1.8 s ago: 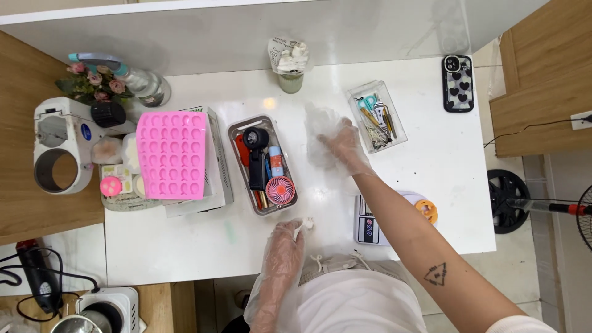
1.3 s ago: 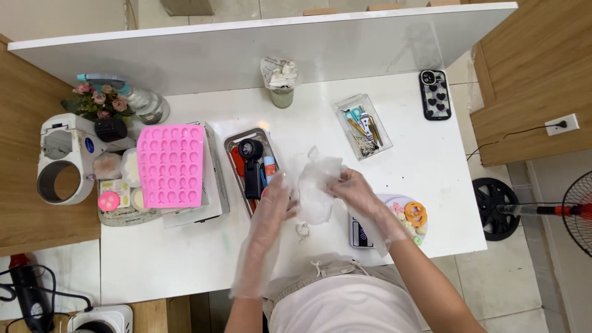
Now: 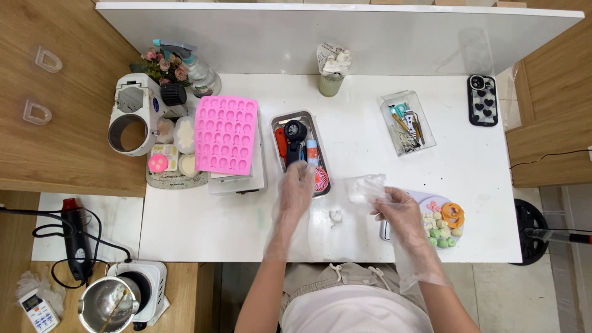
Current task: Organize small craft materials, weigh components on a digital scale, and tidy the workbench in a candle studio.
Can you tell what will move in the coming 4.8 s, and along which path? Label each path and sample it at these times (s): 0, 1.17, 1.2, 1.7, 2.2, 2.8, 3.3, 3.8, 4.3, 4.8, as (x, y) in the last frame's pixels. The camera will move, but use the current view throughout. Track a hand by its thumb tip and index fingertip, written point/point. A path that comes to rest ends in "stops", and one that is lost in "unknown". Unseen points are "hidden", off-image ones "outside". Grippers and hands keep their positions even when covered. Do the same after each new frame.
clear plastic sheet: (364, 189) (308, 136) (308, 136) (304, 127) stops
small crumpled white tissue: (336, 216) (336, 216) (336, 216) (336, 216) (336, 223) (368, 181) (379, 154) (326, 220) (357, 140) (338, 54)
left hand: (313, 168)/(308, 167) (300, 158)/(289, 154) (299, 159)/(290, 154) (302, 151)/(290, 151) (292, 224)/(284, 234) (290, 243)/(281, 250) (291, 246)/(281, 256) (300, 235)/(294, 241) (315, 188)/(314, 186) (305, 186)/(305, 184)
right hand: (378, 203)/(381, 191) (307, 130)/(306, 123) (306, 130)/(305, 125) (333, 125)/(333, 117) (336, 236)/(336, 211) (367, 182)/(364, 178) (377, 158)/(373, 155) (330, 227)/(325, 219) (363, 144)/(356, 136) (343, 59)/(344, 54)

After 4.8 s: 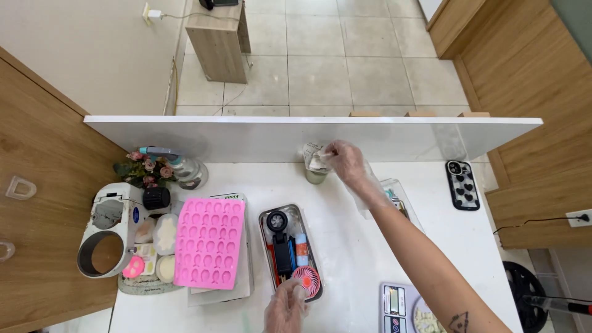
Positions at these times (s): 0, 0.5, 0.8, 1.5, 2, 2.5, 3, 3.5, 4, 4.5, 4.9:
wad of printed paper and tissues: (315, 156) (317, 151) (316, 157) (326, 170) (329, 176) (327, 176) (328, 172) (327, 146) (340, 138) (334, 168) (322, 203)
left hand: (298, 290)/(298, 284) (309, 154)/(306, 167) (304, 158)/(302, 161) (303, 167)/(302, 171) (322, 179)/(320, 170) (314, 177)/(315, 175) (313, 171)/(310, 171) (325, 157)/(303, 132) (328, 143)/(321, 133) (340, 214)/(313, 150) (342, 225)/(328, 186)
right hand: (329, 155)/(329, 151) (328, 162)/(317, 161) (320, 165)/(320, 168) (336, 174)/(339, 162) (337, 184)/(341, 177) (333, 191)/(336, 183) (339, 185)/(341, 165) (351, 163)/(349, 149) (362, 158)/(357, 147) (371, 173)/(360, 163) (368, 216)/(362, 198)

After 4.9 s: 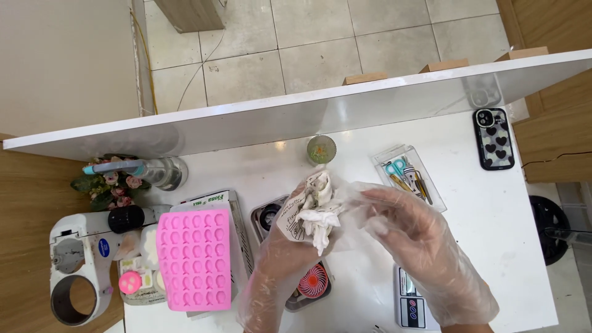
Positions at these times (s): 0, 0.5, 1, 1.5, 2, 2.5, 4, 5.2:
wad of printed paper and tissues: (313, 211) (327, 275) (341, 323) (335, 306) (342, 264) (333, 188) (299, 132) (299, 132)
left hand: (340, 231)/(320, 181) (343, 312)/(338, 244) outside/(364, 266) outside/(361, 271) (367, 277)/(319, 218) (346, 207)/(319, 167) (324, 178)/(309, 159) unknown
right hand: (371, 224)/(364, 196) (377, 302)/(369, 274) (366, 317)/(370, 307) (355, 293)/(355, 276) (347, 250)/(347, 236) (335, 192)/(339, 191) (335, 154)/(335, 135) (450, 171)/(483, 150)

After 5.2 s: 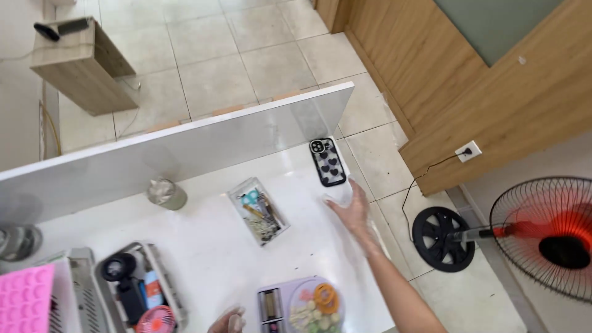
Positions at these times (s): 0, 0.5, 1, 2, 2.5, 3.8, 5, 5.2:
clear box of small tools: (258, 212) (258, 212) (258, 212) (256, 215) (230, 255) (204, 275) stops
gray basket with mini fan and tools: (139, 294) (139, 294) (139, 294) (139, 311) (165, 297) (268, 219) (282, 167) (282, 165)
right hand: (325, 202)/(349, 178) (321, 183)/(349, 162) (329, 185)/(357, 164) (278, 234)/(280, 218) (246, 276)/(256, 259) (313, 234)/(313, 237) (323, 164)/(325, 164) (322, 164)/(332, 156)

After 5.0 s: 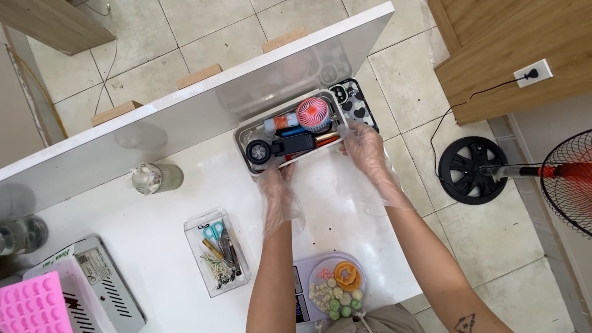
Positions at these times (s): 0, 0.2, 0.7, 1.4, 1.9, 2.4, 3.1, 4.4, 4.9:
phone in heart-pattern case: (356, 105) (356, 105) (360, 114) (386, 95) stops
clear box of small tools: (216, 253) (216, 253) (216, 253) (216, 253) (218, 243) (227, 254) (211, 293) (206, 288) (218, 282)
gray basket with mini fan and tools: (290, 131) (290, 129) (292, 132) (319, 105) stops
pink silicone mold: (31, 307) (31, 307) (31, 307) (31, 307) (31, 307) (31, 307) (44, 307) outside outside
left hand: (275, 159)/(264, 157) (275, 160)/(265, 158) (278, 159)/(274, 155) (258, 258)/(258, 244) (169, 318)/(173, 303) outside outside outside outside
right hand: (340, 128)/(342, 124) (339, 129)/(351, 116) (367, 127)/(384, 117) (320, 217)/(327, 199) (239, 241)/(256, 225) (250, 256)/(263, 244) (229, 296)/(241, 278) (240, 302)/(250, 270) (230, 303)/(249, 266)

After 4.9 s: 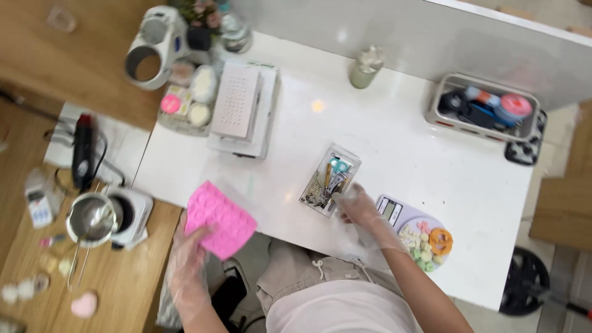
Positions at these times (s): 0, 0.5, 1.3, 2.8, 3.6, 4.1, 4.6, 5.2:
clear box of small tools: (330, 179) (370, 180) (384, 170) stops
pink silicone mold: (220, 219) (295, 208) (310, 244) (316, 214) stops
lavender digital scale with wax pieces: (412, 234) (412, 234) (412, 234) (461, 214) (450, 202) (449, 200) (449, 201) (454, 202)
small cream wax ball: hidden hidden hidden (536, 234) (543, 206) (514, 188) (498, 184) (497, 186)
left hand: (214, 227)/(199, 207) (282, 216)/(288, 190) (301, 224)/(301, 216) (435, 217)/(418, 206) (438, 215)/(419, 202) (434, 212)/(417, 199) (432, 211)/(415, 200) (433, 209)/(422, 200)
right hand: (337, 197)/(357, 185) (379, 200)/(387, 188) (393, 188)/(395, 187) (525, 233)/(498, 227) (533, 210)/(540, 199) (510, 195)/(516, 184) (500, 192)/(503, 180) (527, 202)/(528, 191)

